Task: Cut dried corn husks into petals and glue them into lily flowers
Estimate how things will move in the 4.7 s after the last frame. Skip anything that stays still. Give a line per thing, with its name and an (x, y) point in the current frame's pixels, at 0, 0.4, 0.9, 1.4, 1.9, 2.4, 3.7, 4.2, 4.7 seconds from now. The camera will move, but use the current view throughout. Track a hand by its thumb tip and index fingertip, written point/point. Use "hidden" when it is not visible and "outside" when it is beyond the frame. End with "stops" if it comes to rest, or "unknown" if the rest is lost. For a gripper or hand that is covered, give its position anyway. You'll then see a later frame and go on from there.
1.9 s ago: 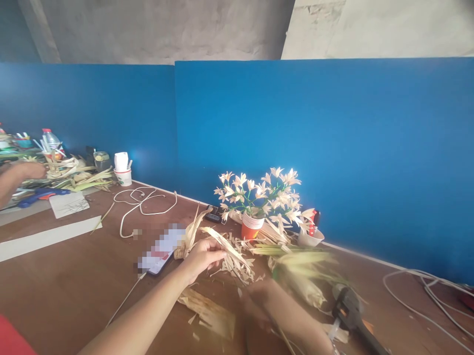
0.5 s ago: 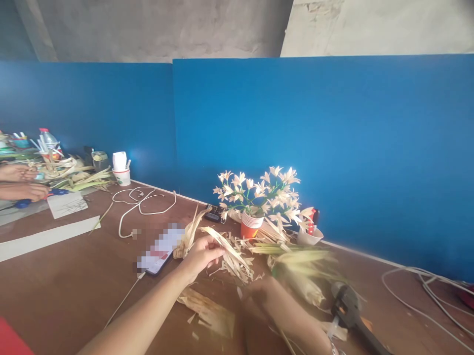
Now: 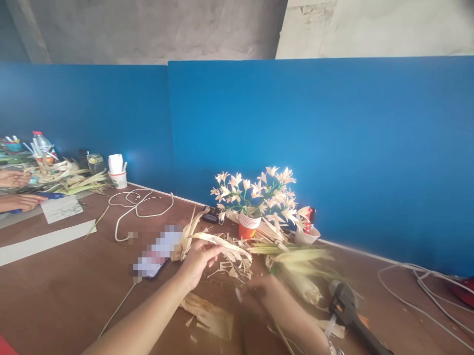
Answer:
left hand: (226, 248)/(222, 251) (226, 247)/(221, 252) (227, 249)/(221, 260) (225, 248)/(221, 254) (222, 245)/(217, 245) (223, 248)/(221, 248) (222, 245)/(219, 245) (224, 247)/(220, 247) (233, 256)/(226, 258)
right hand: (247, 301)/(246, 312) (245, 297)/(242, 303) (247, 298)/(243, 304) (245, 298)/(243, 305) (246, 299)/(243, 305) (249, 306)/(243, 313) (248, 305)/(243, 313) (243, 298)/(241, 306) (239, 296)/(239, 299)

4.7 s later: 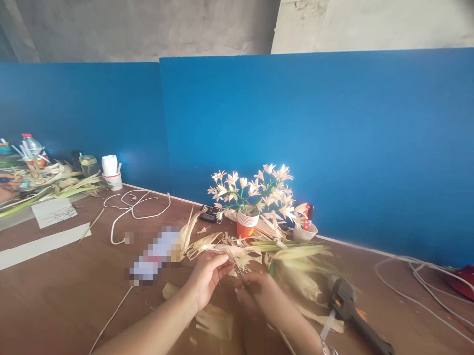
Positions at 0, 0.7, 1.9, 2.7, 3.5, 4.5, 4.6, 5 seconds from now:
dark-handled scissors: (242, 280) (243, 280) (264, 270) (270, 279) (262, 267) (272, 263) stops
short pale corn husk: (224, 250) (224, 251) (234, 256) (224, 260) (241, 273) (196, 268) (196, 269) hidden
left hand: (231, 256)/(224, 258) (230, 255)/(224, 258) (231, 258)/(231, 257) (223, 259)/(223, 252) (243, 273)/(238, 267) (195, 265)/(205, 258) (197, 267)/(206, 259) (199, 277)/(209, 267)
right hand: (238, 295)/(239, 298) (241, 295)/(240, 299) (244, 275)/(248, 268) (263, 280)/(259, 272) (248, 271)/(251, 267) (257, 262)/(259, 260) stops

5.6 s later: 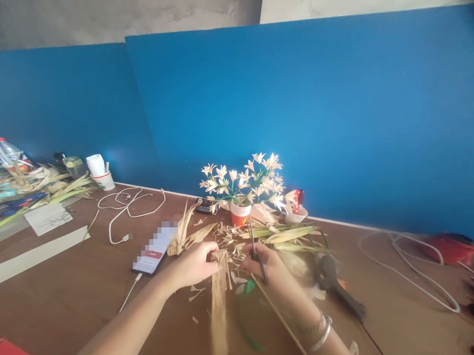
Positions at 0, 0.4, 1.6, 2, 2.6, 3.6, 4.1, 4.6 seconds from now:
dark-handled scissors: (256, 254) (251, 256) (241, 280) hidden hidden hidden hidden hidden
long tan corn husk: (219, 304) (237, 301) (202, 296) (203, 296) (207, 297) (243, 282) (240, 281) (233, 283)
left hand: (213, 265)/(219, 261) (229, 257)/(230, 248) (220, 255)/(227, 260) (222, 252)/(225, 256) (223, 243)/(220, 248) (222, 237)/(216, 250) stops
right hand: (242, 262)/(245, 254) (237, 270)/(240, 258) (244, 300)/(248, 305) unknown

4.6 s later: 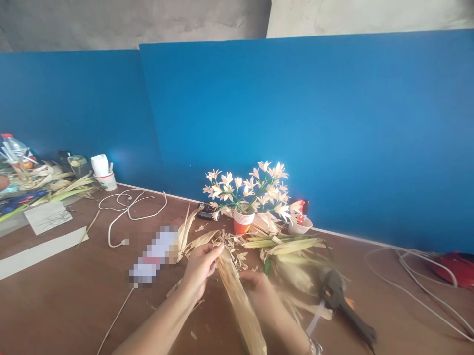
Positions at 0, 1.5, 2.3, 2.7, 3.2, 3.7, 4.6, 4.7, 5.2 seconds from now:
long tan corn husk: (241, 301) (212, 306) (214, 304) (212, 304) (215, 304) (220, 299) (236, 298) (235, 298) (231, 300)
left hand: (226, 244)/(215, 259) (220, 253)/(221, 261) (219, 250)/(226, 250) (219, 250)/(225, 251) (218, 248)/(223, 250) (217, 245)/(224, 244) (218, 244)/(219, 254) (217, 245)/(222, 244) (218, 246)/(225, 243)
right hand: (229, 293)/(224, 289) (240, 300)/(236, 304) (243, 306)/(236, 311) (242, 304)/(234, 310) (243, 302)/(235, 307) (240, 299)/(236, 305) (244, 298)/(233, 298) (245, 297)/(233, 298) (243, 295)/(236, 302)

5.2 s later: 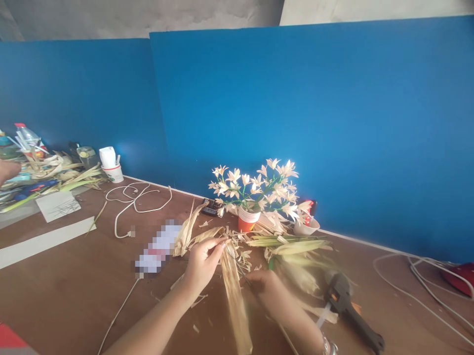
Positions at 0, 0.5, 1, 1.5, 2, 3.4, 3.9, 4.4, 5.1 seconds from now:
long tan corn husk: (235, 298) (235, 298) (244, 296) (245, 295) (247, 303) (262, 296) (264, 280) (264, 276) (215, 296)
left hand: (223, 244)/(230, 240) (224, 244)/(229, 241) (225, 243)/(229, 242) (225, 244)/(227, 240) (230, 250)/(224, 251) (227, 242)/(224, 252) (227, 241)/(222, 250) (229, 242)/(226, 252) (221, 239)/(218, 242)
right hand: (247, 293)/(240, 299) (248, 296)/(240, 299) (247, 293)/(237, 296) (245, 292)/(234, 289) (247, 293)/(236, 292) (246, 293)/(243, 302) (246, 287)/(241, 287) unknown

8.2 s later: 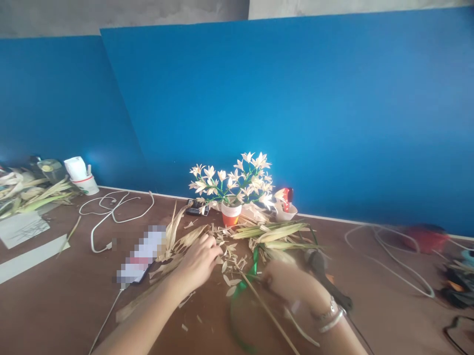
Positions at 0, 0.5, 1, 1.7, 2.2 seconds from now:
dark-handled scissors: hidden (246, 256) (254, 249) (240, 258) (240, 259)
left hand: (212, 258)/(218, 263) (219, 260)/(225, 267) (221, 254)/(225, 256) (225, 250)/(222, 258) (226, 250)/(220, 262)
right hand: (272, 291)/(275, 300) (234, 262)/(234, 251) (238, 254)/(241, 244) (224, 266)/(229, 253) (224, 267)/(231, 257)

